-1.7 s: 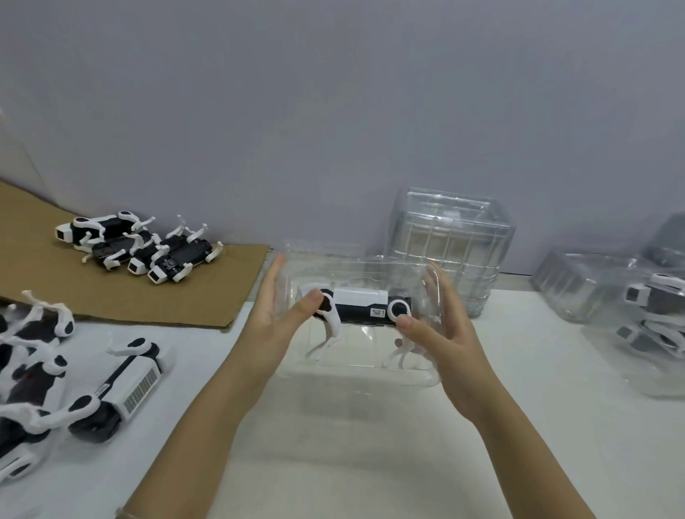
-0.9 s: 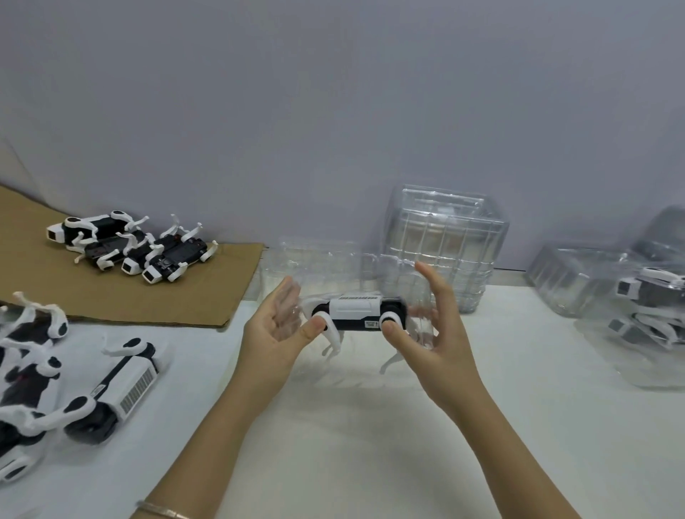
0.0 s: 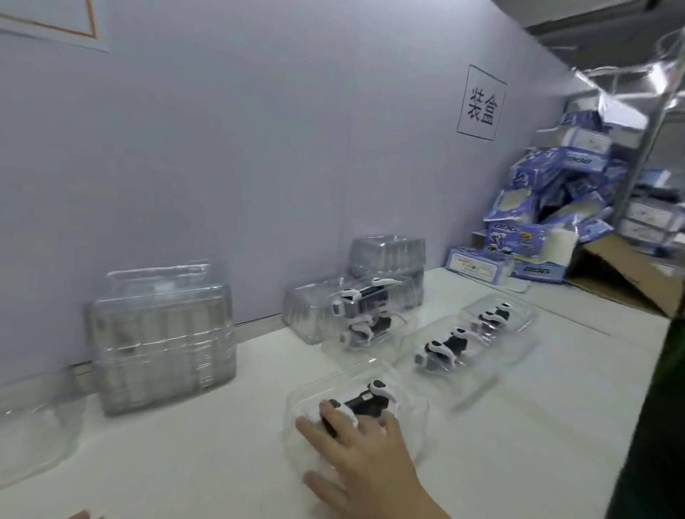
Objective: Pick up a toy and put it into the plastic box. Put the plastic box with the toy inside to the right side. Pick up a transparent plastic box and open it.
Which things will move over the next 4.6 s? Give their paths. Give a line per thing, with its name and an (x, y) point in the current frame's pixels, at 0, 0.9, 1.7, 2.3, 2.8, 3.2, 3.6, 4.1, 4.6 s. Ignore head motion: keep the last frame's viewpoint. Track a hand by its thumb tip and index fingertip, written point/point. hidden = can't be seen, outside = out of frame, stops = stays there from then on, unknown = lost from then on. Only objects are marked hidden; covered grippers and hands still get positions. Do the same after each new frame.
stack of clear plastic boxes: (163, 340) (163, 340) (149, 352) (149, 365) (150, 365) (136, 374) (132, 374) (131, 374) (129, 323)

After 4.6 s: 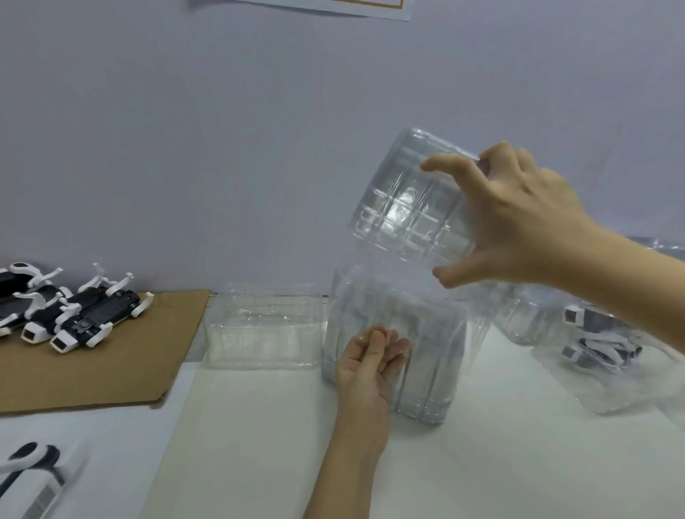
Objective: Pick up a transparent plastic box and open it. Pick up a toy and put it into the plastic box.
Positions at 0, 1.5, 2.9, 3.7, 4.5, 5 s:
stack of clear plastic boxes: (412, 278) (406, 300) (415, 306) stops
clear plastic box: (398, 321) (294, 419) (308, 418) (311, 417) (313, 388) (316, 384)
black and white robot dog toy: (100, 320) (100, 320) hidden (387, 334) (385, 320) (365, 322)
left hand: (383, 334)/(385, 332) (299, 417)/(210, 433) unknown
right hand: (433, 276)/(426, 162) (388, 343)/(387, 279) unknown

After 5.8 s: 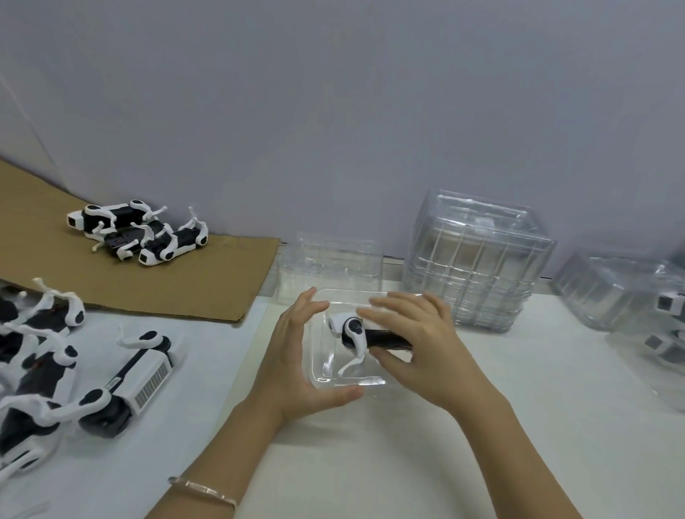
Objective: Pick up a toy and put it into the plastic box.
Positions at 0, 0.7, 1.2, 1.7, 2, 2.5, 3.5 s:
clear plastic box: (372, 340) (374, 340) (383, 344) (383, 330) (386, 328) (389, 325) (408, 386)
black and white robot dog toy: (377, 337) (395, 324) (397, 324) (395, 319) (396, 324) (401, 320) (417, 367)
left hand: (363, 389)/(331, 298) (359, 381)/(325, 294) (357, 345)/(304, 277) (354, 343)/(320, 277) (348, 338)/(316, 275) (354, 323)/(322, 271) (343, 328)/(345, 301)
right hand: (370, 352)/(357, 308) (423, 330)/(424, 307) (422, 332)/(440, 282) (417, 336)/(442, 276) (414, 340)/(441, 281) (415, 340)/(444, 283) (439, 338)/(469, 306)

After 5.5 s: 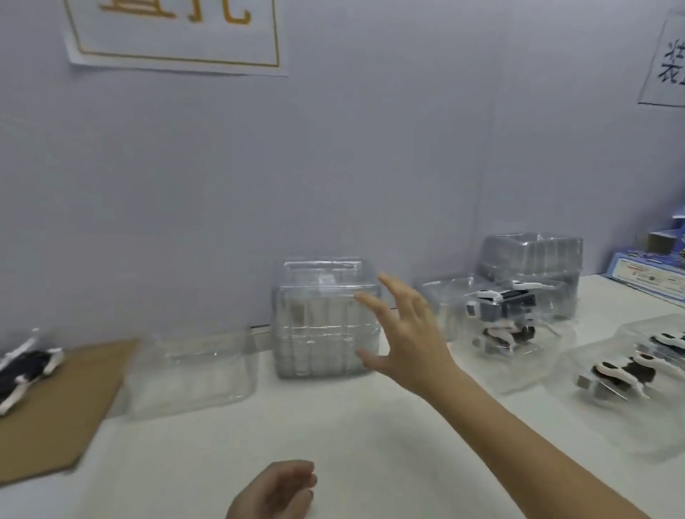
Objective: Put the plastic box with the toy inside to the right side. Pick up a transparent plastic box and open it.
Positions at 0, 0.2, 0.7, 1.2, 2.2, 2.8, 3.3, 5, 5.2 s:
stack of clear plastic boxes: (325, 318) (325, 318) (321, 313) (323, 312) (326, 287) (325, 282) (330, 273) (334, 310) (334, 310)
clear plastic box: hidden hidden hidden hidden hidden (306, 293) (287, 309) (246, 453) (246, 453)
left hand: (298, 499)/(304, 482) (302, 486)/(302, 458) (368, 428)/(334, 358) (361, 422)/(330, 357) (277, 296)/(286, 290) (262, 300)/(279, 304) (251, 353)/(252, 360) unknown
right hand: (357, 357)/(360, 294) (322, 353)/(289, 277) (322, 327)/(304, 279) (335, 335)/(300, 283) (343, 297)/(306, 244) (331, 287)/(294, 231) (326, 262)/(297, 199) unknown

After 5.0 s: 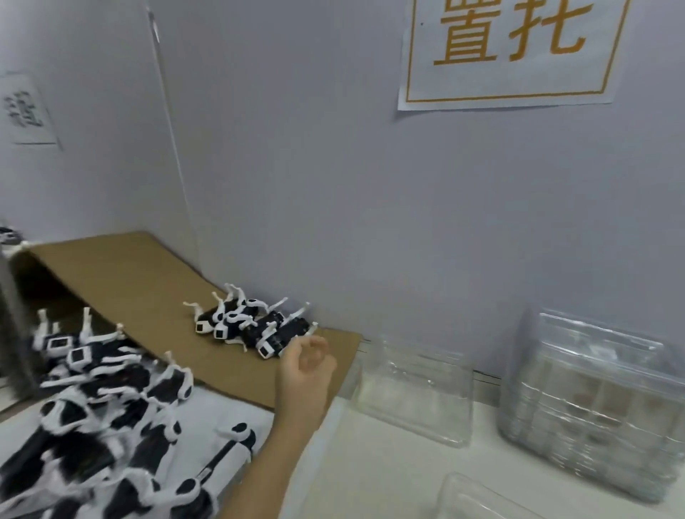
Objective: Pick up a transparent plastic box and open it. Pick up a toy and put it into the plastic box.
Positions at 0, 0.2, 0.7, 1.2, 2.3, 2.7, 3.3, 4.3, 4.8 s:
clear plastic box: (484, 503) (484, 503) (484, 503) (484, 503) (484, 503) hidden hidden outside outside
black and white robot dog toy: (260, 326) hidden hidden hidden (305, 446) (310, 439) (317, 431) outside outside
black and white robot dog toy: (285, 336) (285, 336) (285, 336) hidden (377, 434) (260, 344) (234, 376) stops

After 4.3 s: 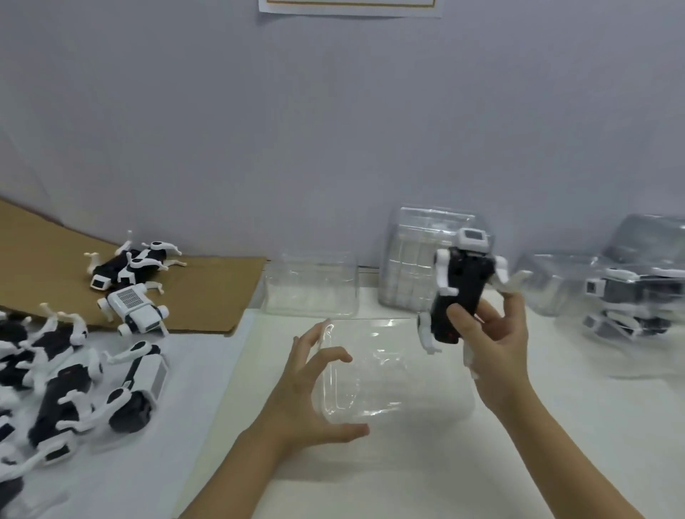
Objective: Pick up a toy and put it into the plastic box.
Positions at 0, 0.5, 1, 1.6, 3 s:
clear plastic box: (394, 375) (396, 394) (395, 389) stops
black and white robot dog toy: (460, 289) (391, 355) (383, 367) (384, 365) (380, 373)
left hand: (370, 433)/(357, 358) (368, 433)/(332, 327) (365, 428)/(357, 347) (368, 429)/(354, 343) (364, 430)/(344, 332)
right hand: (454, 314)/(479, 288) (400, 365)/(375, 331) (389, 378)/(369, 347) (389, 377)/(368, 345) (390, 365)/(350, 356)

